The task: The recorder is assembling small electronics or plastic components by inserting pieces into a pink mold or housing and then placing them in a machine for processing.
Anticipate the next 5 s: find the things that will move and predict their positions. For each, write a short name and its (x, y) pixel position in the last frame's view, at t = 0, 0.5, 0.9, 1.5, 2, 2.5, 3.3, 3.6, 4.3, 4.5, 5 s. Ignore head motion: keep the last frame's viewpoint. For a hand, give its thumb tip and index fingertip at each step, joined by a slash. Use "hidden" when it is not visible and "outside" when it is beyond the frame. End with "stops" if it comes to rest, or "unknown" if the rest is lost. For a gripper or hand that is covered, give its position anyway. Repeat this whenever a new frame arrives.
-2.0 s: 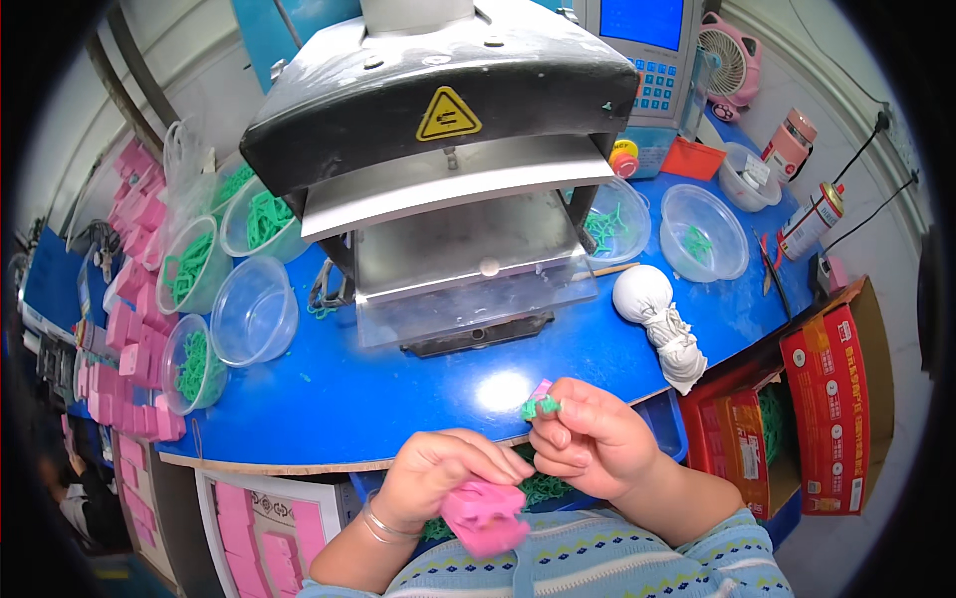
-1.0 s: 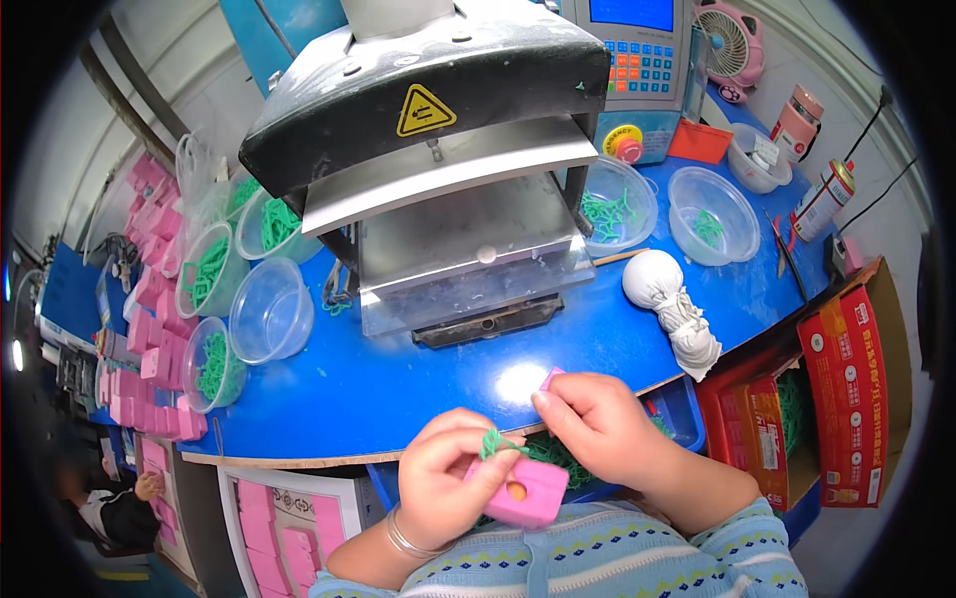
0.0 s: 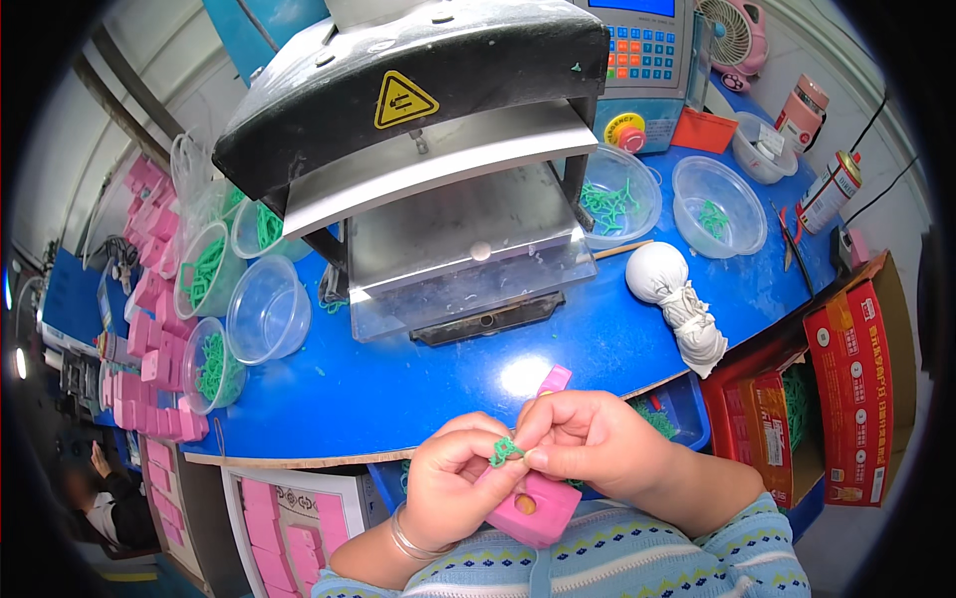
pink rubber mold: (535, 508) (537, 510) (505, 508) (488, 462) (500, 461) (510, 477) (515, 457) (515, 471) (505, 452) (497, 454) (495, 460)
pink and yellow mold insert: (554, 381) (554, 381) (554, 381) (554, 381) (532, 405) (511, 452) hidden hidden hidden hidden hidden
left hand: (524, 473)/(524, 457) (525, 462)/(531, 448) (502, 533)/(510, 487) (500, 472)/(500, 428) (475, 460)/(481, 426) (485, 468)/(500, 433) (503, 457)/(498, 434) (506, 471)/(506, 440) (482, 453)/(497, 394) (499, 477)/(499, 415) (494, 495)/(498, 426)
right hand: (532, 453)/(520, 454) (540, 450)/(526, 444) (749, 207)/(752, 199) (617, 385)/(609, 350) (561, 408)/(567, 396) (539, 469)/(521, 446) (519, 453)/(510, 420) (528, 468)/(520, 433) (515, 472)/(519, 423) (509, 472)/(532, 440) (502, 483)/(530, 444)

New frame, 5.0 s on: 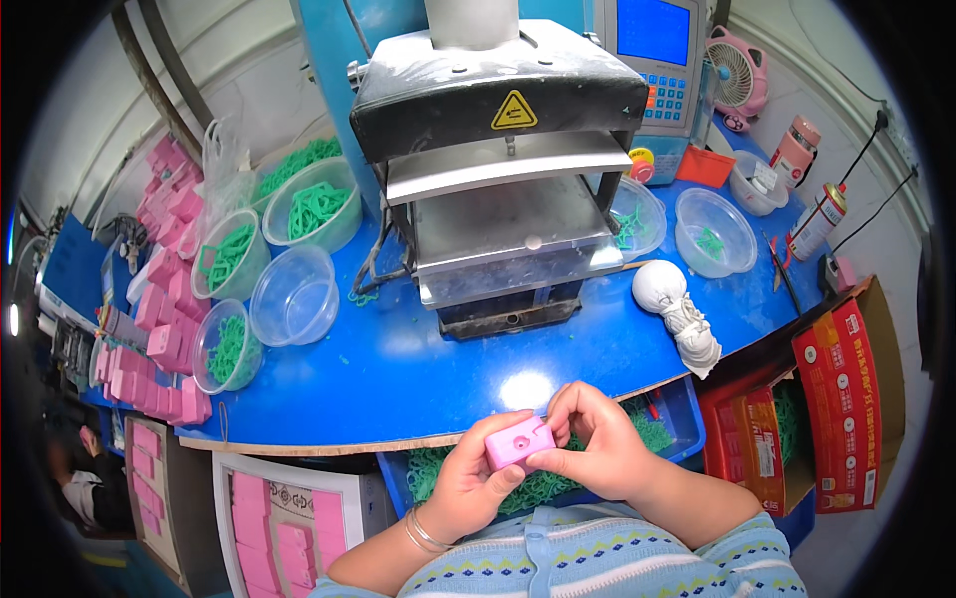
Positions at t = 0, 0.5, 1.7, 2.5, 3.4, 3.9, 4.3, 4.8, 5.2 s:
pink rubber mold: (520, 443) (445, 410) (381, 380) (508, 389) (495, 167) hidden hidden hidden hidden
pink rubber mold: hidden hidden hidden (372, 390) (376, 386) (276, 458) (284, 526) (290, 494) (290, 494)
clear plastic sheet: (518, 260) (518, 260) (551, 401) (526, 423) (520, 252) (537, 236) (540, 224) (538, 231) (509, 257)
left hand: (521, 473)/(521, 414) (480, 438)/(438, 369) (415, 405)/(352, 348) (529, 446)/(494, 386) (419, 399)/(333, 350) (315, 461)/(237, 447) (305, 529)/(264, 512) (293, 535)/(263, 513) (318, 514)/(299, 498)
right hand: (525, 466)/(550, 431) (533, 405)/(512, 368) (604, 457)/(563, 422) (575, 482)/(533, 454) (629, 241)/(583, 260) (638, 230)/(606, 261) (629, 215)/(601, 238) (632, 225)/(603, 251) (511, 407)/(527, 403)

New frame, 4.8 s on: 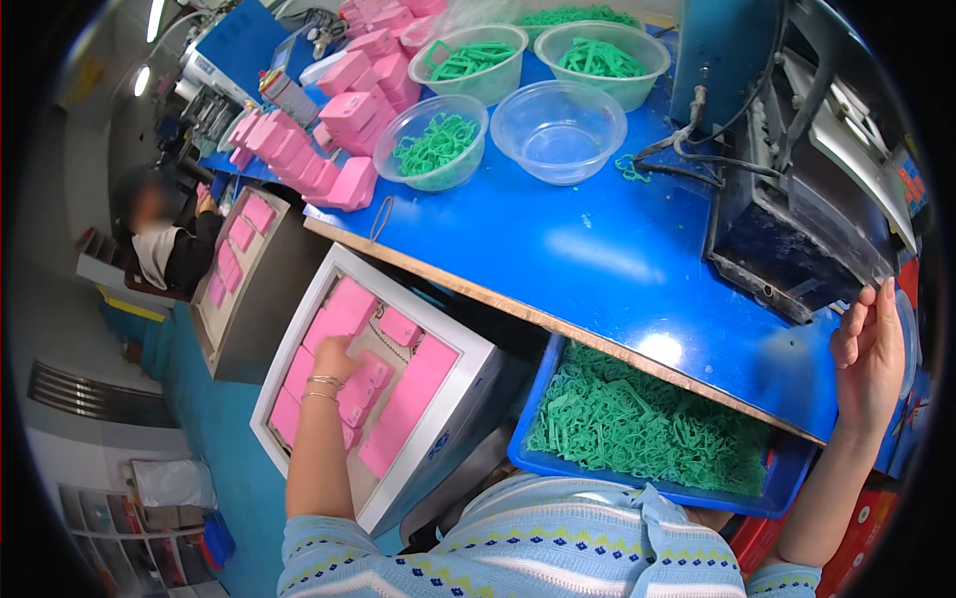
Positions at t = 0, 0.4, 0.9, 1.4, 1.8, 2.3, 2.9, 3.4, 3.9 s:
pink rubber mold: hidden (403, 353) (711, 431) (694, 410) (700, 416) (703, 389) (721, 417) (674, 391) (680, 396)
small green molded piece: hidden hidden hidden hidden hidden hidden hidden (676, 357) (707, 397)
left hand: (364, 365)/(345, 330) (426, 366)/(414, 339) (700, 515)/(738, 424) (713, 440)/(703, 405) (701, 429)/(697, 397) (693, 415)/(696, 340) (723, 484)/(730, 370) (644, 283)/(706, 320) (660, 304)/(710, 315)
right hand: (885, 288)/(861, 292) (749, 377)/(754, 380) (689, 453)/(704, 401) (711, 419)/(702, 424) (731, 408)/(707, 441) (791, 358)/(806, 366) (746, 411)/(726, 410) (682, 443)/(714, 401) (732, 390)/(723, 385)

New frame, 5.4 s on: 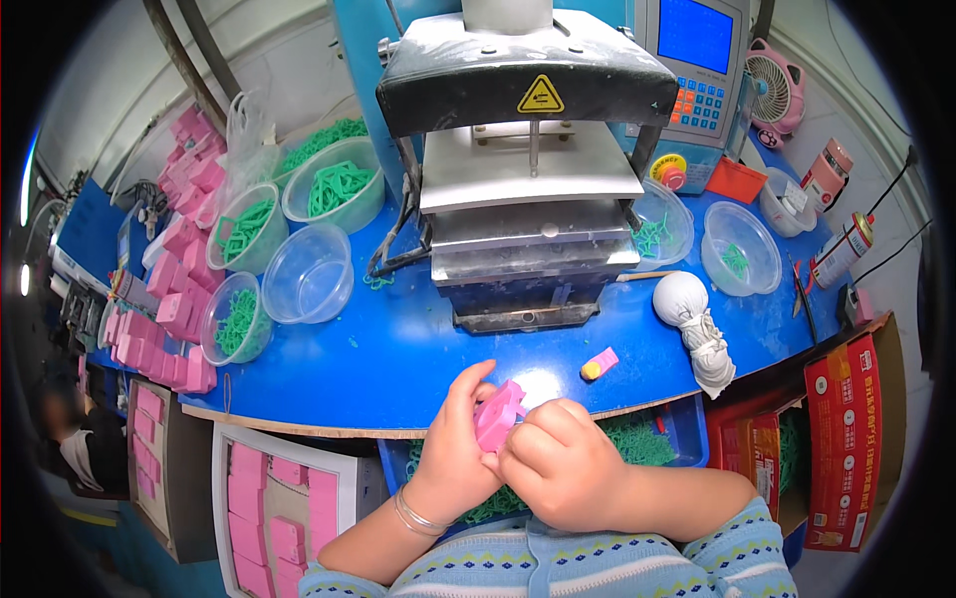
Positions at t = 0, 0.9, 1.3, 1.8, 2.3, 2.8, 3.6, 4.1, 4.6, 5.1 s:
pink rubber mold: (497, 417) (500, 448) (498, 447) (449, 425) (472, 440) (467, 441) (512, 450) (518, 461) (515, 454) (501, 558)
pink and yellow mold insert: (599, 365) (599, 365) (599, 365) (599, 365) (599, 365) (597, 361) (552, 452) (573, 422) (580, 395) (581, 370)
small green molded piece: hidden hidden (518, 436) (580, 396) (578, 409) hidden hidden hidden hidden hidden
left hand: (524, 436)/(486, 367) (474, 407)/(495, 376) (460, 403)/(493, 375) (388, 390)/(444, 367) (488, 460)/(487, 400) (491, 446)/(478, 396) (527, 459)/(504, 413) (522, 457)/(507, 420) (521, 459)/(514, 423) (516, 579)/(532, 546)
right hand: (506, 476)/(511, 459) (512, 458)/(504, 446) (527, 436)/(528, 426) (586, 386)/(568, 393) (595, 409)/(568, 409) (606, 371)/(610, 339) (574, 435)/(565, 431) (599, 400)/(586, 402) (599, 389)/(600, 381) (685, 349)/(713, 321)

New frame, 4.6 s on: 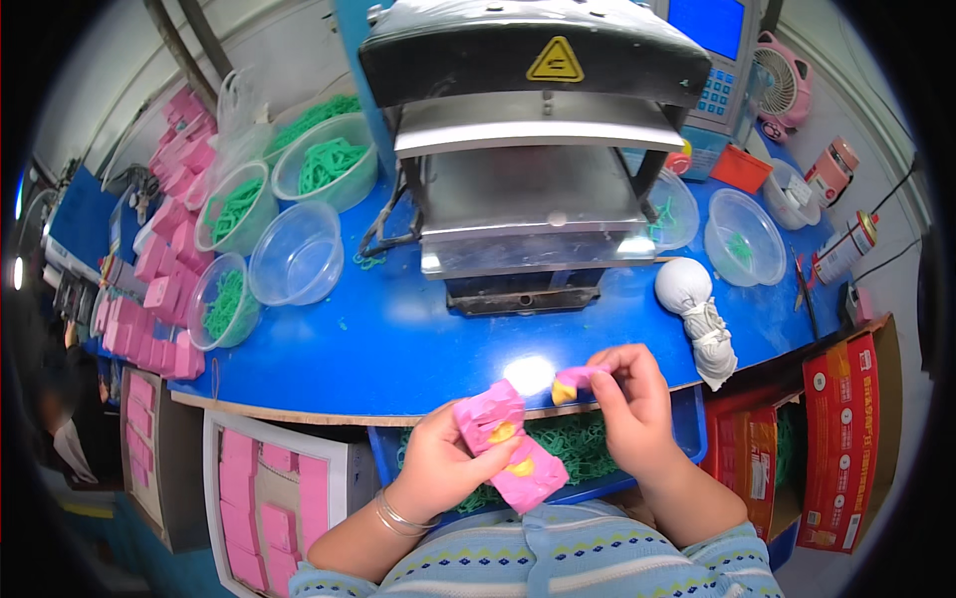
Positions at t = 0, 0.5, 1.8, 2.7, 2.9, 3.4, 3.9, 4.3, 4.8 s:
pink rubber mold: (506, 444) (493, 554) (503, 463) (525, 467) (520, 451) (528, 452) (531, 454) (536, 488) (539, 477)
pink and yellow mold insert: (575, 383) (576, 356) (576, 356) (576, 356) (576, 357) (549, 439) hidden hidden hidden
white cloth powder pouch: (696, 314) (687, 304) (671, 321) stops
left hand: (513, 449)/(506, 411) (509, 576)/(525, 541) (428, 376)/(526, 443) (536, 465)/(533, 425) (506, 445)/(510, 409) (506, 451)/(515, 424) (523, 459)/(532, 422) (548, 483)/(550, 454) (546, 479)/(543, 439)
right hand: (596, 377)/(596, 369) (683, 337)/(712, 310) (606, 409)/(630, 348) (561, 424)/(563, 380) (591, 364)/(603, 335) (569, 444)/(569, 428) (533, 468)/(545, 434) (525, 412)/(542, 426) (536, 417)/(546, 416)

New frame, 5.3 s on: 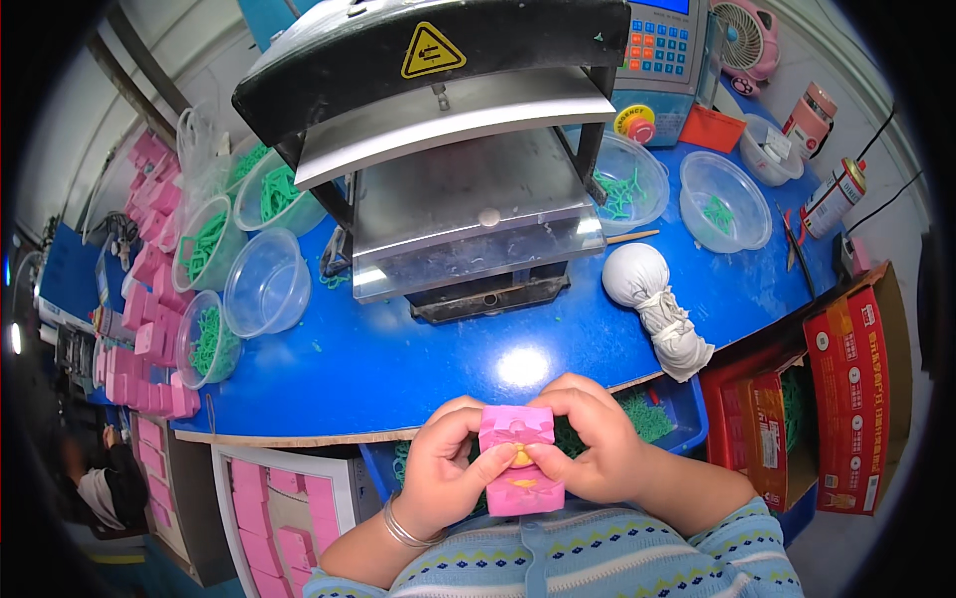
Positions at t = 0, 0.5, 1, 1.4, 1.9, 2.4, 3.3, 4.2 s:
pink rubber mold: (521, 457) (519, 471) (507, 458) (514, 465) (516, 460) (491, 429) (506, 455) (458, 443)
left hand: (513, 449)/(511, 428) (511, 458)/(491, 430) (500, 442)/(500, 417) (513, 461)/(514, 425) (513, 461)/(515, 428) (471, 431)/(494, 380) (499, 492)/(510, 414) (497, 482)/(446, 394)
right hand: (529, 451)/(526, 415) (518, 479)/(502, 429) (514, 481)/(522, 446) (523, 477)/(528, 430) (528, 457)/(529, 414) (524, 468)/(520, 436) (511, 488)/(514, 436) (506, 384)/(503, 309)

